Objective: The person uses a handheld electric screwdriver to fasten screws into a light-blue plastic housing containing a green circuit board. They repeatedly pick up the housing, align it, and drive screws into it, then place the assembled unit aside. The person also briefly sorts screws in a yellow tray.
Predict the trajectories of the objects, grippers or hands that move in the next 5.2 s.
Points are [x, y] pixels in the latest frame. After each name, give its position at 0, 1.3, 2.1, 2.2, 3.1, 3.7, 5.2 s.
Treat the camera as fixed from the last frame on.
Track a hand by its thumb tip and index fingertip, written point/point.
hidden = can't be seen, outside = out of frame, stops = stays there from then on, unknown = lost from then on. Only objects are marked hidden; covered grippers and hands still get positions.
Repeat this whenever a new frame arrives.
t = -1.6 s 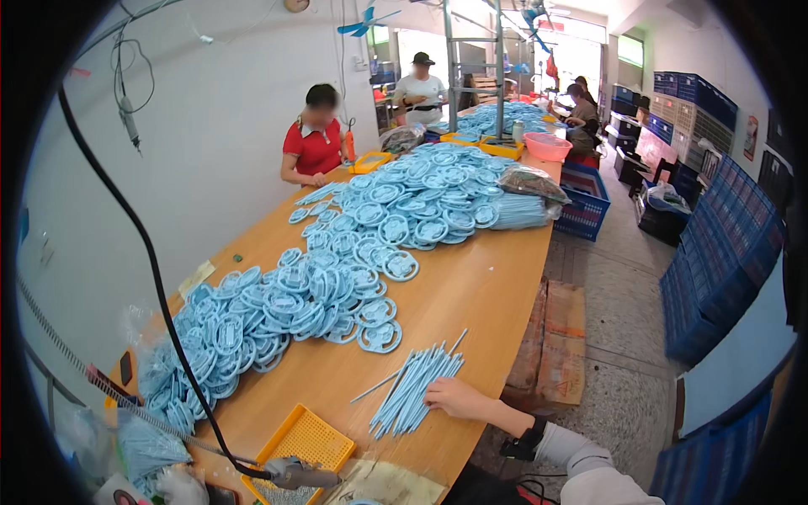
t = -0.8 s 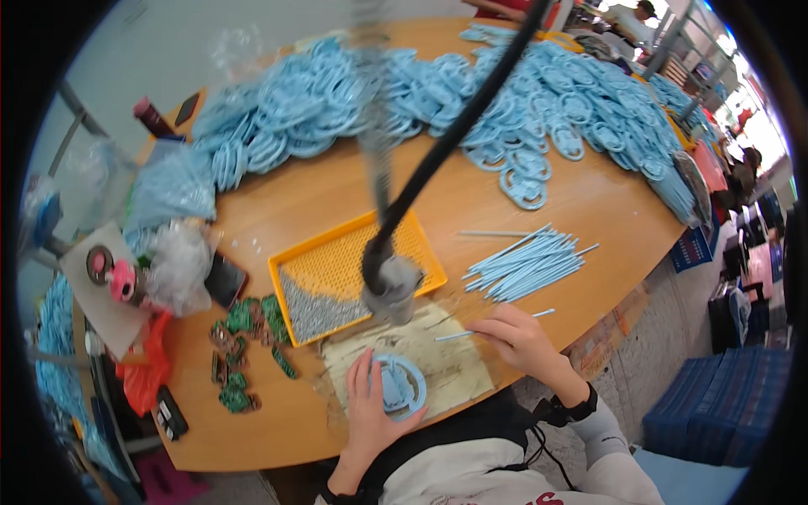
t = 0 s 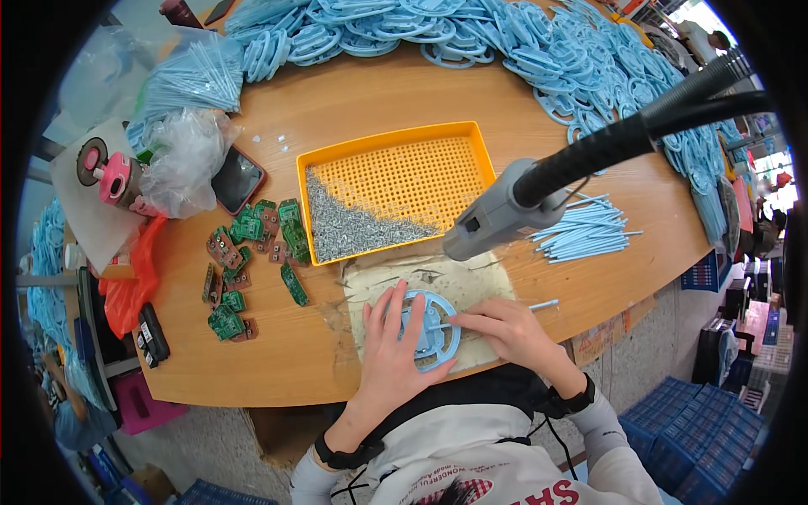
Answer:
grey electric screwdriver: [501, 212] [501, 212] [501, 212] [501, 212] [501, 212] [529, 227] [434, 166]
light-blue round housing base: [425, 331] [421, 329] [422, 330] [422, 329] [435, 314] [442, 316] [444, 322]
thin light-blue plastic rod: [508, 313] [511, 302] [508, 299] [508, 300] [502, 279] [477, 279] [477, 279]
brown and green circuit board: hidden [254, 267] [418, 332] [418, 332] [431, 315] [435, 316] [436, 319]
left hand: [450, 361]/[424, 296] [275, 268]/[270, 268] [409, 343]/[417, 330] [406, 345]/[416, 331] [440, 338]/[433, 315] stops
right hand: [478, 332]/[457, 319] [480, 328]/[447, 321] [473, 324]/[446, 319] [472, 324]/[446, 320] [489, 304]/[457, 302] [501, 278]/[529, 211] [446, 218]/[463, 177]

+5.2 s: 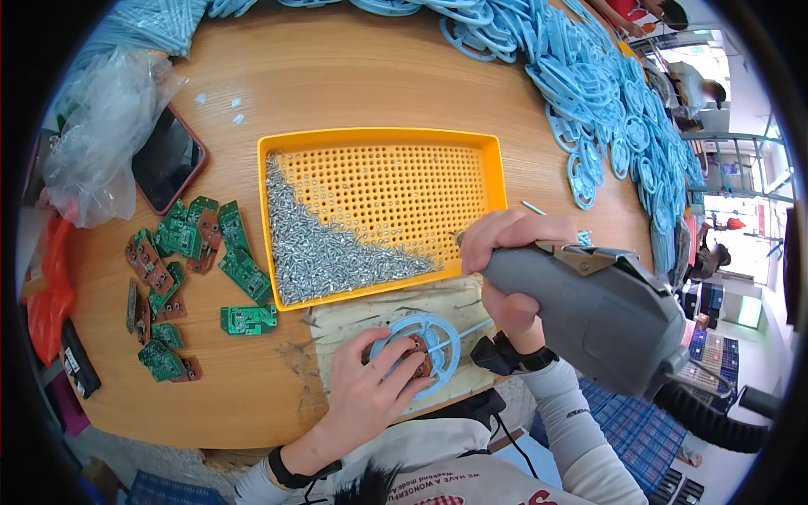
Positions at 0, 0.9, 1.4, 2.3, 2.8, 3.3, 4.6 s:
grey electric screwdriver: [581, 303] [526, 463] [519, 469] [527, 454] [503, 459] [492, 464] [602, 304]
right hand: [516, 316]/[508, 230] [523, 499]/[503, 421] outside/[493, 430] [537, 495]/[505, 418] [500, 503]/[486, 425] [496, 497]/[478, 419] [574, 323]/[543, 232]

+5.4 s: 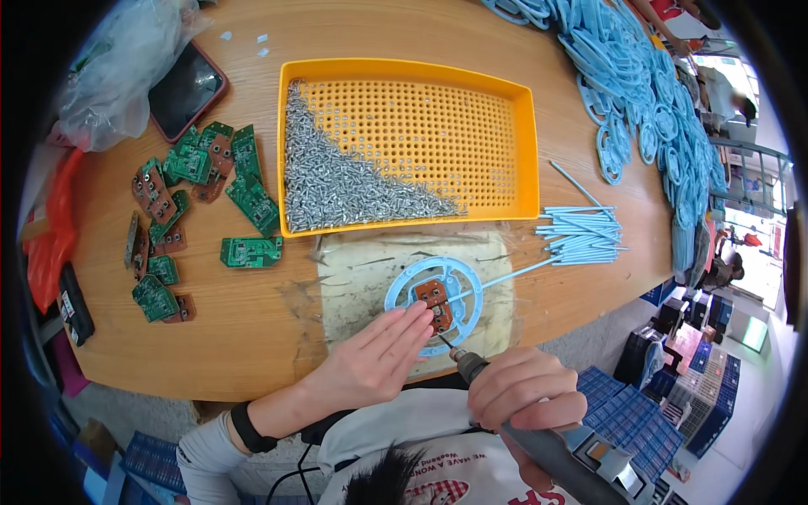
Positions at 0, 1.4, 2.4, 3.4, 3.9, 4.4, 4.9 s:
grey electric screwdriver: [553, 444] [538, 442] [638, 248] [564, 435] [556, 437] [643, 371] [641, 247]
right hand: [511, 468]/[505, 422] [507, 491]/[497, 409] [633, 256]/[590, 178] [535, 487]/[514, 409] [506, 484]/[501, 405] [635, 440]/[627, 333] [646, 265]/[604, 180]

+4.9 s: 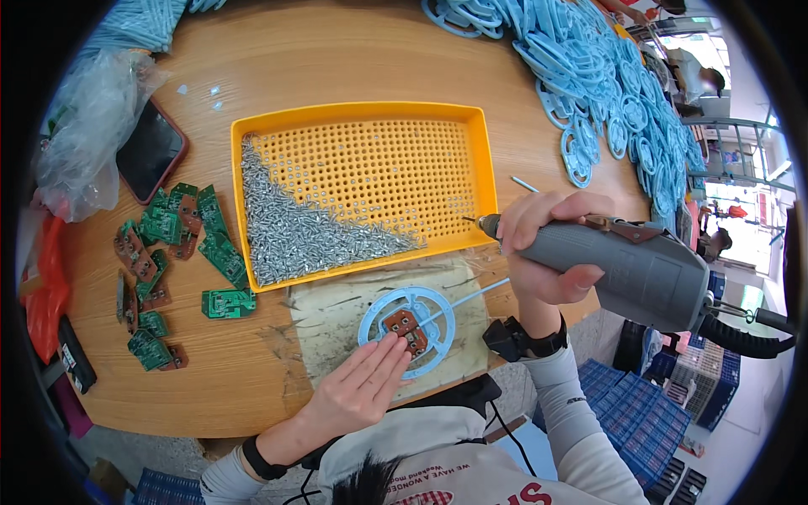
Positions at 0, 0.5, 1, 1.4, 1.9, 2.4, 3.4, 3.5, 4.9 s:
grey electric screwdriver: [603, 263] [621, 279] [526, 439] [507, 450] [516, 430] [585, 311] [550, 293] stops
light-blue round housing base: [407, 332] [410, 330] [412, 328] [413, 328] [411, 328] [384, 344] [393, 362] [397, 362] [389, 360]
light-blue steering-wheel cover: [577, 160] [577, 160] [577, 160] [577, 160] [577, 160] [577, 160] [591, 158] [593, 160] [388, 373]
brown and green circuit board: [405, 333] [409, 332] [410, 329] [412, 329] [411, 328] [382, 346] [390, 363] [395, 364] hidden
left hand: [398, 379]/[401, 354] [403, 377]/[405, 352] [399, 377]/[403, 348] [402, 379]/[402, 348] [406, 376]/[403, 346] [378, 387]/[381, 364] [367, 390]/[387, 374] [378, 391]/[399, 375] [348, 383]/[336, 342]
right hand: [603, 288]/[559, 200] [625, 324]/[582, 220] [498, 489]/[477, 383] [473, 487]/[452, 384] [476, 446]/[439, 362] [467, 324]/[477, 246] [563, 165]/[574, 157] [570, 165]/[579, 159] [400, 385]/[375, 345]

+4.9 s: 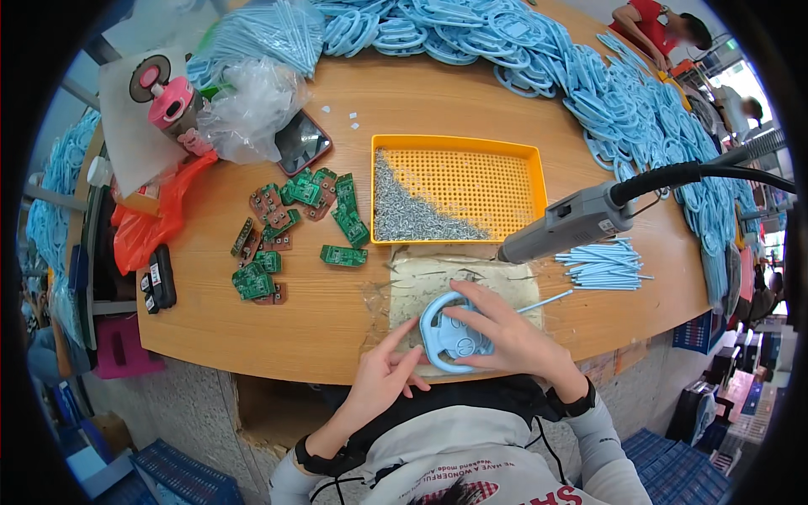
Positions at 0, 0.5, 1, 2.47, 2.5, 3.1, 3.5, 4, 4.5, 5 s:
grey electric screwdriver: [568, 222] [568, 222] [568, 222] [568, 222] [568, 222] [568, 222] [568, 222] [573, 243] [647, 253] [619, 206]
light-blue round housing base: [457, 340] [459, 339] [461, 338] [468, 367] [470, 367] [484, 375] [479, 346] [464, 330] [474, 320] [474, 324]
light-blue steering-wheel cover: [457, 331] [456, 331] [455, 332] [477, 379] [479, 379] [503, 388] [490, 353] hidden hidden hidden
thin light-blue plastic rod: [533, 306] [533, 306] [533, 306] [587, 334] [593, 335] [620, 312] [589, 313] [508, 308] [534, 271] [534, 271]
left hand: [418, 352]/[415, 321] [423, 351]/[421, 316] [426, 350]/[424, 318] [446, 391]/[442, 354] [448, 394]/[443, 358] [479, 395]/[471, 353] [489, 361]/[487, 330] [468, 370]/[493, 345] [472, 362]/[494, 331] [474, 364]/[494, 334]

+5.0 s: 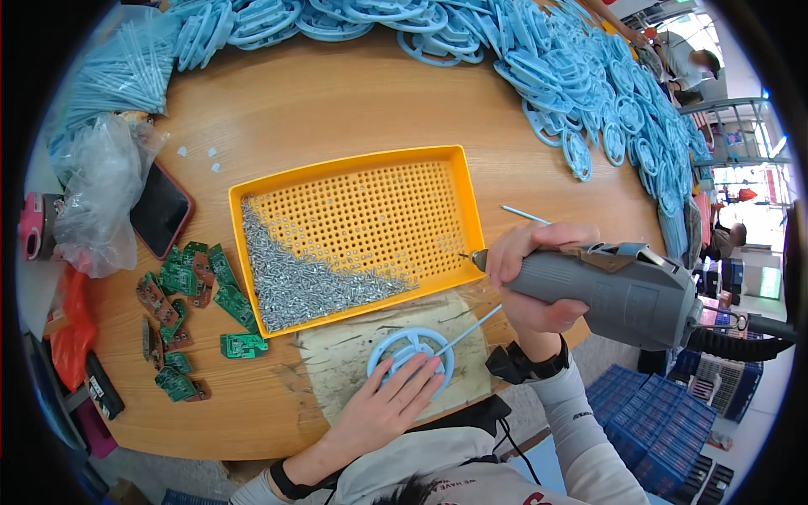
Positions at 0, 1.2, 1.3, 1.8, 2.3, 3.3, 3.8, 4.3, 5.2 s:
grey electric screwdriver: [591, 288] [540, 434] [533, 435] [519, 440] [542, 415] [577, 292] [605, 391] [542, 456] [555, 440]
right hand: [585, 332]/[540, 223] [525, 493]/[493, 395] [517, 487]/[492, 391] [489, 489]/[470, 400] [529, 474]/[482, 391] [570, 331]/[536, 227] [608, 459]/[604, 345] [524, 501]/[506, 420] [538, 479]/[487, 415]

